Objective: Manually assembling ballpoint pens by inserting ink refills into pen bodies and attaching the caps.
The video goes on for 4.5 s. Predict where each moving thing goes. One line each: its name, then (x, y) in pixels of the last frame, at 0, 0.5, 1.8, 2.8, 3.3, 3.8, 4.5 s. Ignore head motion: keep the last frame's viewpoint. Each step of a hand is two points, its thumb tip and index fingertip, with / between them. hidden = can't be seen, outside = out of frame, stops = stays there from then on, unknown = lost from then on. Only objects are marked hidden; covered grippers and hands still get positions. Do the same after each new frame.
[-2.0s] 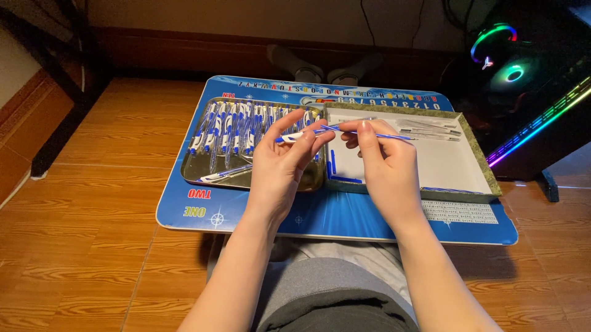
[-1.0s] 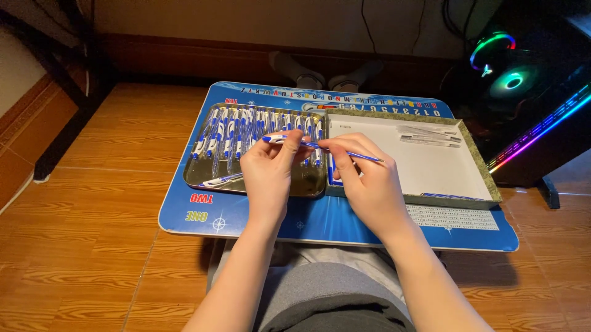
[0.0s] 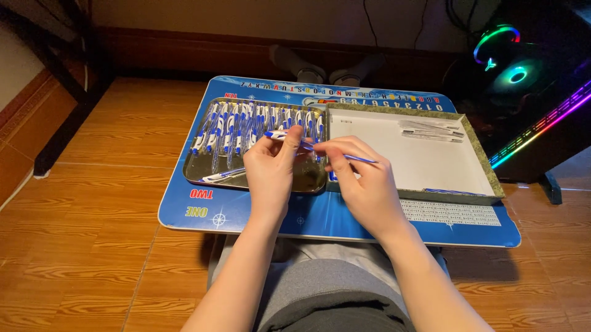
thin blue ink refill: (346, 156) (336, 159) (368, 133) (354, 130) (345, 135) (346, 130) (342, 153)
clear pen body with white clip: (305, 145) (301, 144) (327, 157) (323, 147) stops
left hand: (300, 129)/(301, 135) (297, 130)/(296, 137) (330, 142)/(323, 138) (320, 147)/(327, 154) (321, 150)/(327, 157) stops
right hand: (331, 147)/(314, 149) (323, 150)/(309, 146) (356, 128)/(336, 135) (344, 139)/(343, 133) (337, 146)/(338, 144) (337, 141)/(339, 140) (331, 158)/(330, 151)

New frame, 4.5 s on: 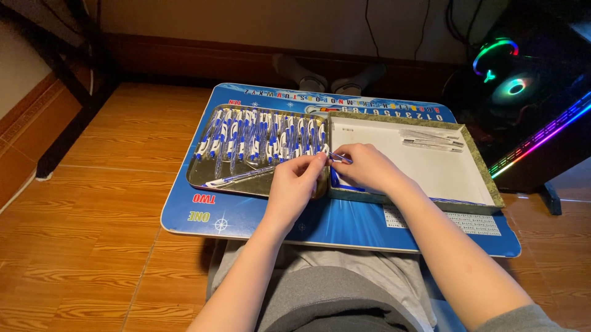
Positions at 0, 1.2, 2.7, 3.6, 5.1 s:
thin blue ink refill: (345, 160) (413, 78) (448, 142) (447, 137) (345, 124)
clear pen body with white clip: (326, 157) (391, 81) (429, 142) (427, 136) hidden
blue pen plunger: (337, 160) (340, 172) (340, 172) (340, 172) hidden
thin blue ink refill: hidden (344, 143) (321, 138) (325, 134) hidden
left hand: (322, 156)/(328, 165) (329, 162)/(335, 160) (320, 157)/(326, 151) (324, 159)/(330, 154) unknown
right hand: (334, 165)/(334, 158) (384, 89)/(378, 85) (439, 150)/(438, 142) (443, 147)/(443, 142) (330, 136)/(333, 143)

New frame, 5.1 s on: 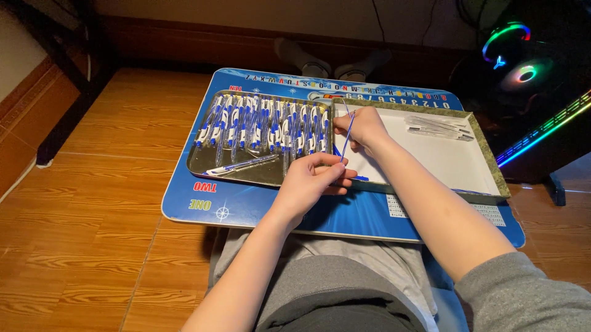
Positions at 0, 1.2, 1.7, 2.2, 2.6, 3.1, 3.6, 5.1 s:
thin blue ink refill: (348, 112) (433, 132) (453, 166) (397, 144) (360, 125) (343, 116) (341, 114) (378, 132)
thin blue ink refill: hidden (433, 135) (454, 177) (467, 188) stops
right hand: (333, 124)/(336, 131) (412, 136)/(410, 133) (441, 177)/(442, 177) (380, 152)/(389, 150) (358, 132)/(363, 134) (345, 124)/(349, 125) (347, 124)/(349, 125) (394, 141)/(392, 141)

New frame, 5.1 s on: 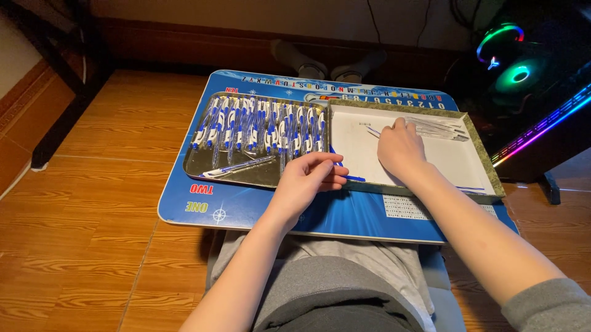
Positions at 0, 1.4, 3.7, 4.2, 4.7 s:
thin blue ink refill: (375, 132) (354, 105) hidden hidden hidden
clear pen body with white clip: hidden hidden (258, 119) (258, 119) (256, 107)
left hand: (330, 161)/(341, 158) (328, 162)/(341, 157) (248, 142)/(248, 133) (246, 146)/(246, 132) (244, 126)/(244, 121)
right hand: (391, 141)/(390, 140) (332, 117)/(335, 124) unknown

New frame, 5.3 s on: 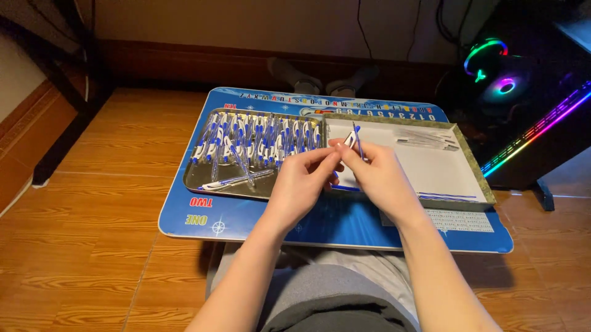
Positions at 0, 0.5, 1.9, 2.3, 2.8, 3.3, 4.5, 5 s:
thin blue ink refill: (358, 146) (376, 140) (421, 101) (407, 104) (352, 169) (350, 166) (412, 85) (417, 128)
clear pen body with white clip: (342, 152) (322, 157) (351, 164) (350, 164) (331, 160) (331, 171) (377, 96) (417, 130)
blue pen plunger: hidden hidden (366, 138) (376, 117) (339, 183) stops
thin blue ink refill: hidden hidden hidden hidden hidden hidden (338, 146) (342, 128)
left hand: (337, 156)/(343, 151) (328, 149)/(324, 142) (343, 169)/(350, 163) (340, 167)/(350, 164) (327, 159)/(336, 156) (332, 159)/(334, 151) (327, 161)/(334, 157) (322, 161)/(331, 158)
right hand: (343, 142)/(340, 161) (365, 127)/(342, 136) (393, 106)/(371, 111) (377, 115)/(364, 118) (344, 178)/(339, 178) (340, 178)/(340, 181) (381, 88)/(373, 86) (405, 125)/(401, 119)

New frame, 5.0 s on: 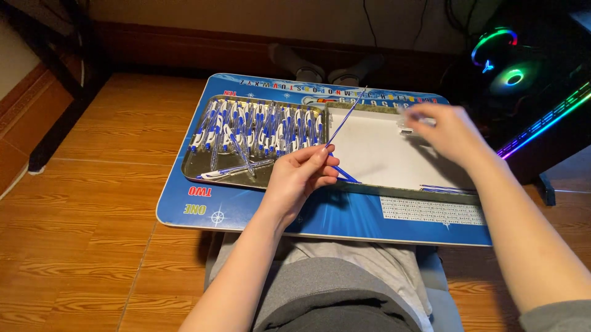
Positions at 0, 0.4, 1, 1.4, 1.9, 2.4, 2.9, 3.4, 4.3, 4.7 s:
thin blue ink refill: (423, 120) (428, 132) (438, 132) (393, 83) (356, 113) (356, 108) (358, 109) (358, 109) (431, 148) (441, 162)
thin blue ink refill: (346, 118) (346, 118) (350, 120) (348, 121) (340, 120) (339, 121) (338, 121) (335, 120) (434, 159) (444, 177)
left hand: (326, 153)/(334, 149) (324, 151)/(334, 146) (329, 152)/(336, 148) (328, 152)/(331, 148) (323, 152)/(327, 150) (322, 153)/(326, 149) (322, 152)/(326, 149) (320, 149)/(326, 147) (243, 134)/(247, 127) (233, 137)/(232, 131)
right hand: (411, 117)/(407, 111) (426, 143)/(425, 135) (419, 133)/(425, 146) (371, 86)/(360, 91) (341, 122)/(345, 130) (350, 117)/(345, 123) (354, 120)/(348, 124) (356, 119)/(349, 123) (421, 159)/(419, 153) (436, 180)/(436, 181)

